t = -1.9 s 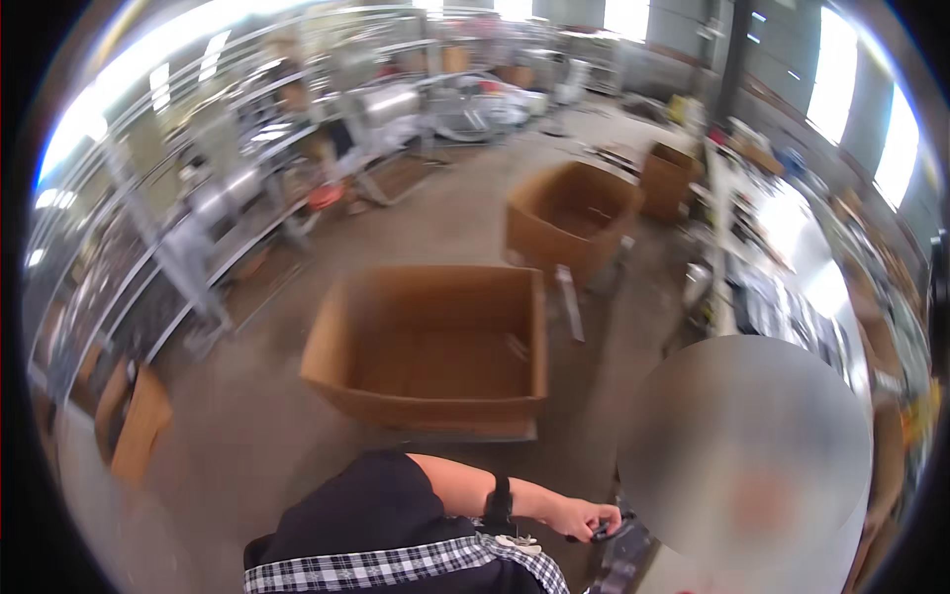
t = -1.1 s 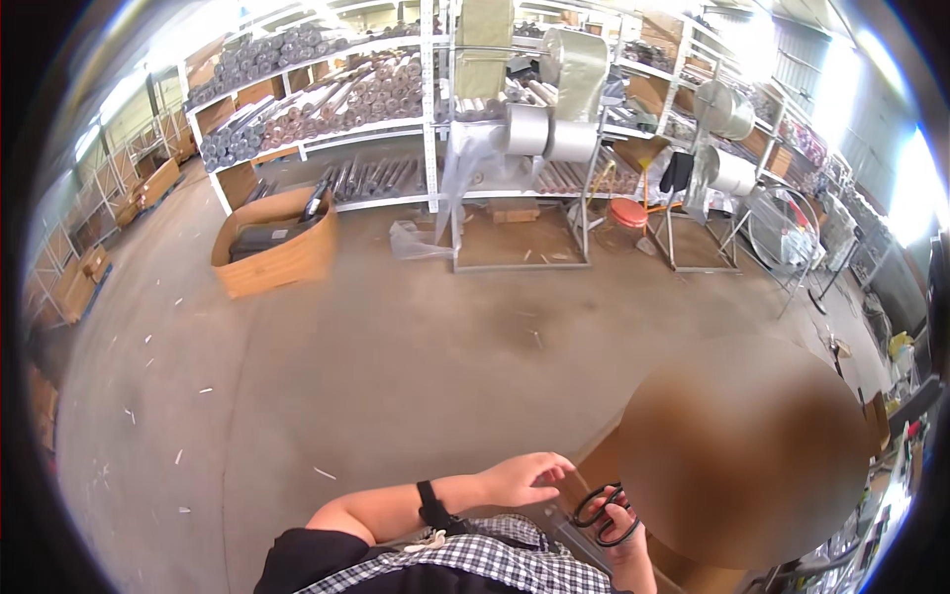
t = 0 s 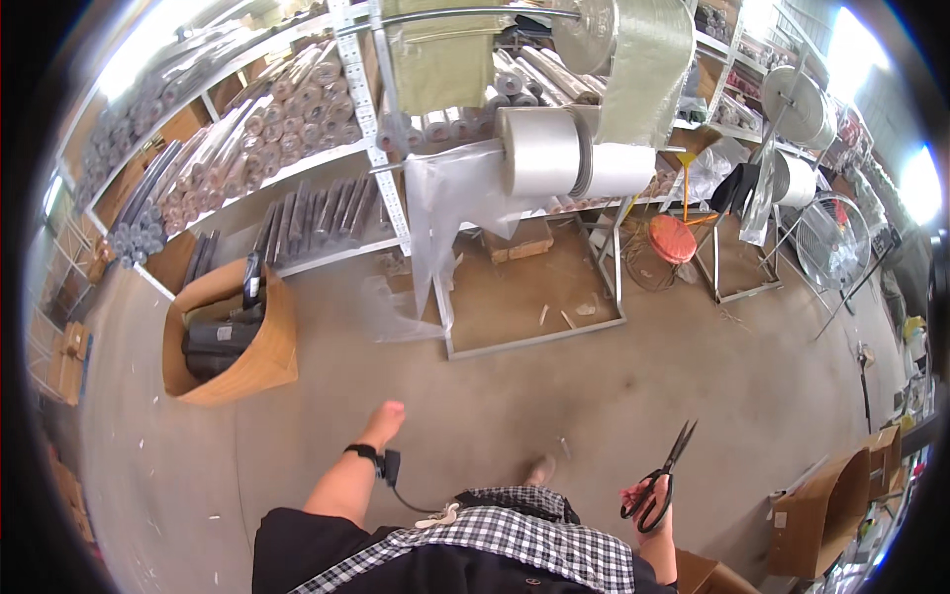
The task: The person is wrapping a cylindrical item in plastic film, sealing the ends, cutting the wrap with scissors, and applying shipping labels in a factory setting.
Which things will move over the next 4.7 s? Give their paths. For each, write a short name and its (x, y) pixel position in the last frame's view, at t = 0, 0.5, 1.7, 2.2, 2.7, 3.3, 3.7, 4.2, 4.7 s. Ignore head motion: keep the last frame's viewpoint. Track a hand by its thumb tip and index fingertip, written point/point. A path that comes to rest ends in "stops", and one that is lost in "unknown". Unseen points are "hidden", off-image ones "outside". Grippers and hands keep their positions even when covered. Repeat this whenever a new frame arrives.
black scissors: (658, 483) (662, 362) (732, 300) (727, 279) (658, 251) (636, 354) (594, 451) (443, 534) outside
clear plastic film sleeve: hidden hidden (601, 157) (616, 224) (623, 271) (674, 485) outside outside outside
left hand: (401, 413)/(399, 407) (470, 338)/(467, 335) (606, 138)/(601, 131) (640, 273)/(628, 284) (685, 383)/(685, 401) (727, 560)/(740, 576) outside outside outside
right hand: (664, 473)/(642, 482) (658, 360)/(649, 371) (729, 296)/(725, 309) (723, 280)/(722, 289) (670, 272)/(653, 240) (640, 354)/(629, 352) (611, 453)/(595, 447) (471, 538)/(463, 531) outside

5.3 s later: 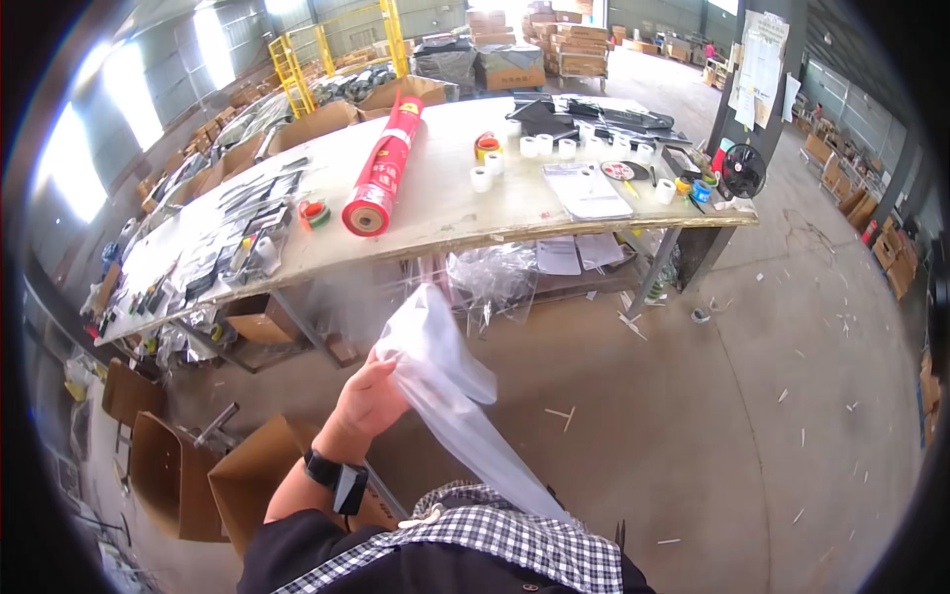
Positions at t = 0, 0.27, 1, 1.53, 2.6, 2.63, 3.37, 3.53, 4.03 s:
black scissors: (620, 538) (611, 529) (559, 589) (539, 542) (570, 552) (574, 558) (523, 574) (513, 585) outside
clear plastic film sleeve: (453, 394) (458, 320) (458, 209) (455, 283) (478, 316) (482, 322) (520, 398) (502, 355) (498, 367)
left hand: (397, 356)/(418, 336) (354, 247)/(397, 229) (420, 90)/(410, 73) (417, 209)/(425, 217) (518, 538)/(558, 519) (520, 538)/(561, 518) (478, 486)/(545, 492) (486, 537)/(513, 537) (499, 508)/(506, 501)
right hand: (621, 533)/(633, 529) (588, 544)/(602, 543) (551, 584)/(553, 591) (519, 557)/(541, 553) (567, 552)/(565, 546) (569, 556)/(565, 550) (515, 587)/(523, 590) (513, 589)/(527, 591) outside

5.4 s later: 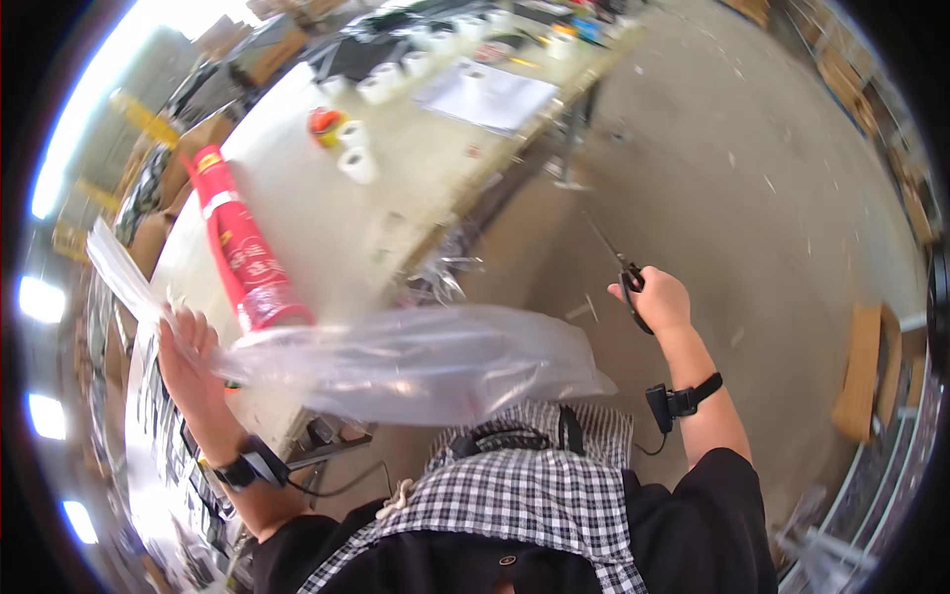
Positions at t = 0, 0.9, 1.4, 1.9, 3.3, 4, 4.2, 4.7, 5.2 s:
black scissors: (628, 279) (455, 149) stops
clear plastic film sleeve: (401, 364) (318, 295) (366, 308) (338, 353) (373, 394) (404, 409) (417, 405) (455, 453) (423, 479)
rolled red mat: (237, 245) (237, 245) (237, 245) (237, 245) (237, 245) (237, 245) (244, 285) (283, 345) (283, 345)
left hand: (156, 325)/(171, 303) (305, 320)/(336, 319) (310, 362)/(281, 333) (266, 364)/(273, 359) (352, 446)/(349, 435) (403, 462)/(397, 456) (426, 452)/(426, 443) (427, 441)/(417, 410) (391, 523)/(391, 495)
right hand: (609, 289)/(641, 292) (310, 262)/(305, 254) (354, 299)/(348, 299) (346, 256)/(351, 201) (356, 363)/(361, 371) (284, 328)/(316, 256) (277, 339)/(315, 280) (477, 431)/(445, 403) (446, 419)/(438, 424)

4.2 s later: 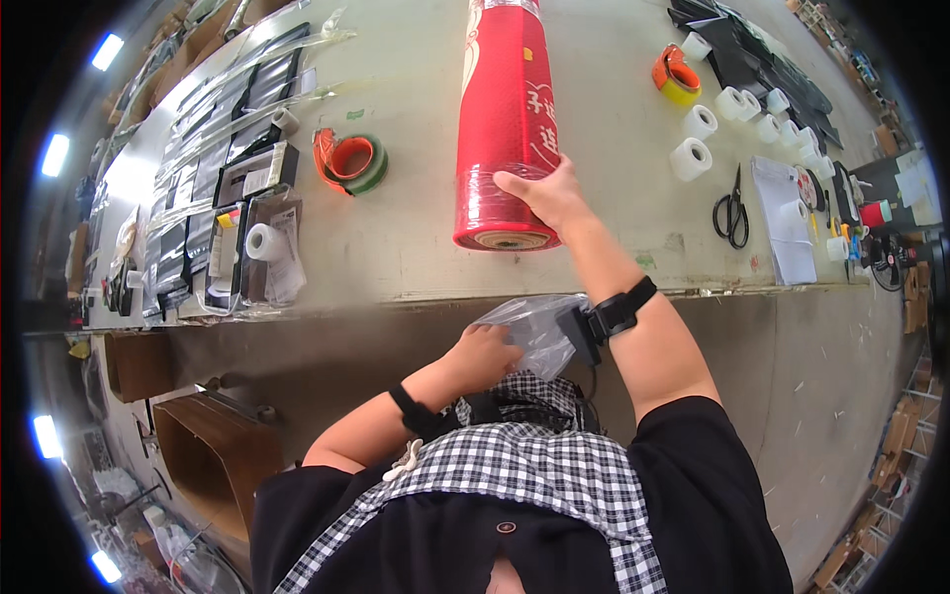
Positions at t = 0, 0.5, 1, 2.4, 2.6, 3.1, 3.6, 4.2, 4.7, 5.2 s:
clear plastic film sleeve: (534, 330) (546, 398) (522, 406) (529, 361) (535, 333) (546, 268) (597, 428) (602, 392) (576, 392) (590, 328)
rolled red mat: (508, 104) (534, 215) (534, 215) (536, 206) (538, 186) (539, 132) (590, 241) (591, 232) (567, 231) (570, 180)
left hand: (508, 370)/(512, 362) (543, 378)/(564, 354) (452, 416)/(473, 393) (465, 308)/(471, 304) (468, 277)/(473, 272) (485, 196)/(491, 205) (537, 384)/(539, 374) (559, 356)/(550, 349) (521, 316)/(531, 306) (519, 234)/(520, 231)
right hand: (497, 182)/(555, 162) (563, 390)/(565, 354) (583, 381)/(578, 382) (593, 326)/(596, 320) (596, 287)/(597, 280) (600, 204)/(596, 206) (641, 366)/(643, 365) (638, 324)/(637, 328) (632, 317)/(631, 313) (614, 219)/(613, 212)

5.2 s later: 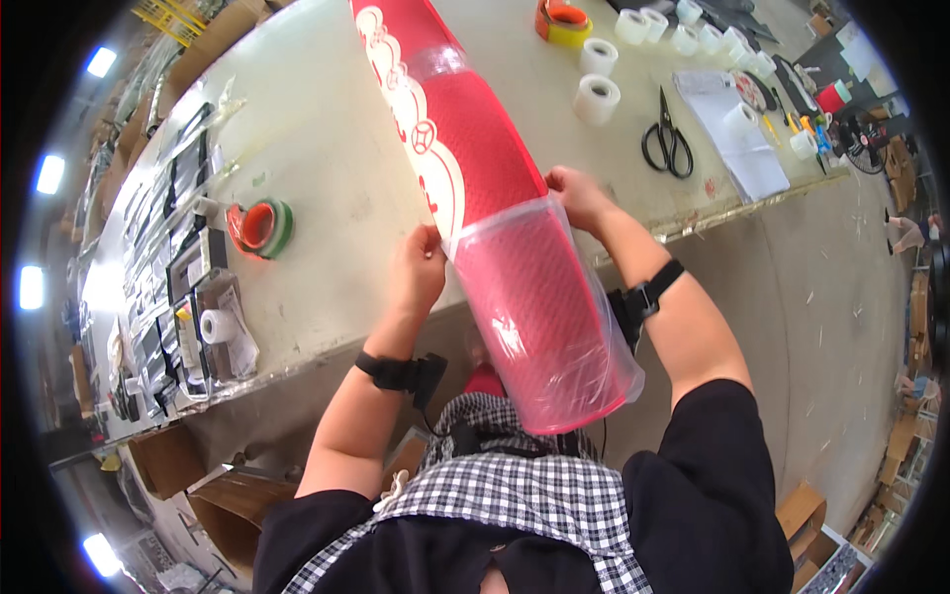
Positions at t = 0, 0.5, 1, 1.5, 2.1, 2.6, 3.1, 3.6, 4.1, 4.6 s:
clear plastic film sleeve: (542, 319) (545, 346) (578, 405) (670, 527) (632, 504) (598, 493) (559, 428) (546, 389) (555, 393) (566, 368)
rolled red mat: (475, 171) (474, 170) (495, 183) (685, 59) outside outside outside (675, 583) (705, 557) (663, 501)
left hand: (436, 246)/(437, 243) (435, 239)/(452, 225) (476, 183)/(522, 192) (549, 187)/(628, 153) (731, 528)/(733, 486) (717, 508)/(712, 484) (665, 443)/(658, 425) (651, 483)/(638, 469) (669, 471)/(657, 452) (659, 422)/(641, 412)
right hand: (533, 195)/(533, 188) (533, 217)/(531, 228) (586, 327)/(607, 257) (689, 365)/(651, 369) (763, 474)/(745, 480) (739, 483)/(730, 468) (663, 451)/(687, 437) (669, 498)/(677, 482) (692, 421)/(694, 407) (684, 366)/(684, 356)

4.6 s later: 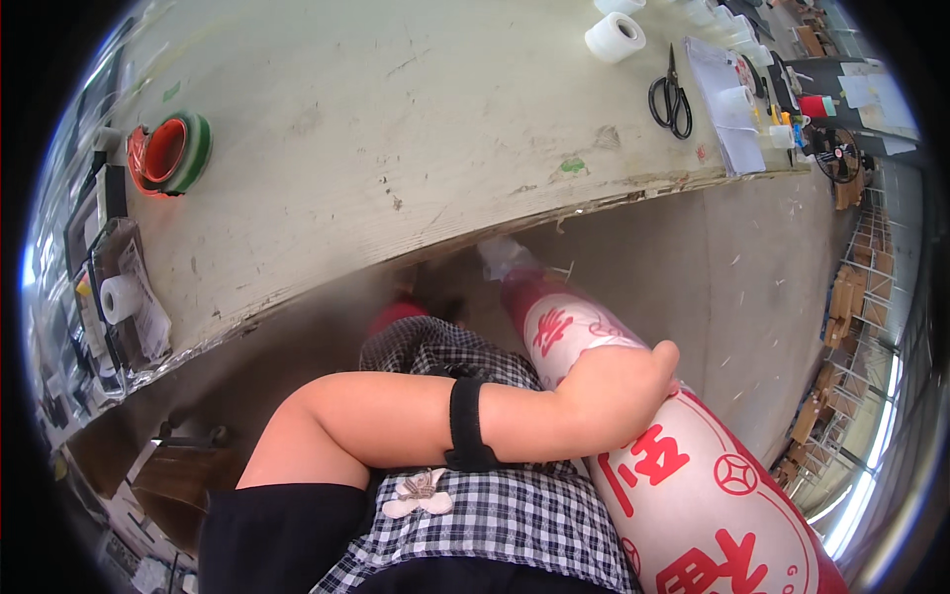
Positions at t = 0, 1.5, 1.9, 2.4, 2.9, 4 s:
clear plastic film sleeve: (557, 319) (567, 300) (581, 336) (601, 367) (617, 406) (695, 434)
rolled red mat: (668, 460) (674, 452) (698, 421) (583, 349) (595, 363) (702, 425)
left hand: (669, 386)/(648, 374) (553, 377)/(525, 357) (599, 383)/(579, 375) (584, 440)/(562, 433) (565, 485)/(539, 470) (627, 489)/(657, 471)
right hand: (681, 327)/(676, 316) (715, 333)/(705, 327) (701, 362)/(690, 356) (678, 416)/(666, 433) (685, 463)/(669, 477) (669, 469)/(687, 464)

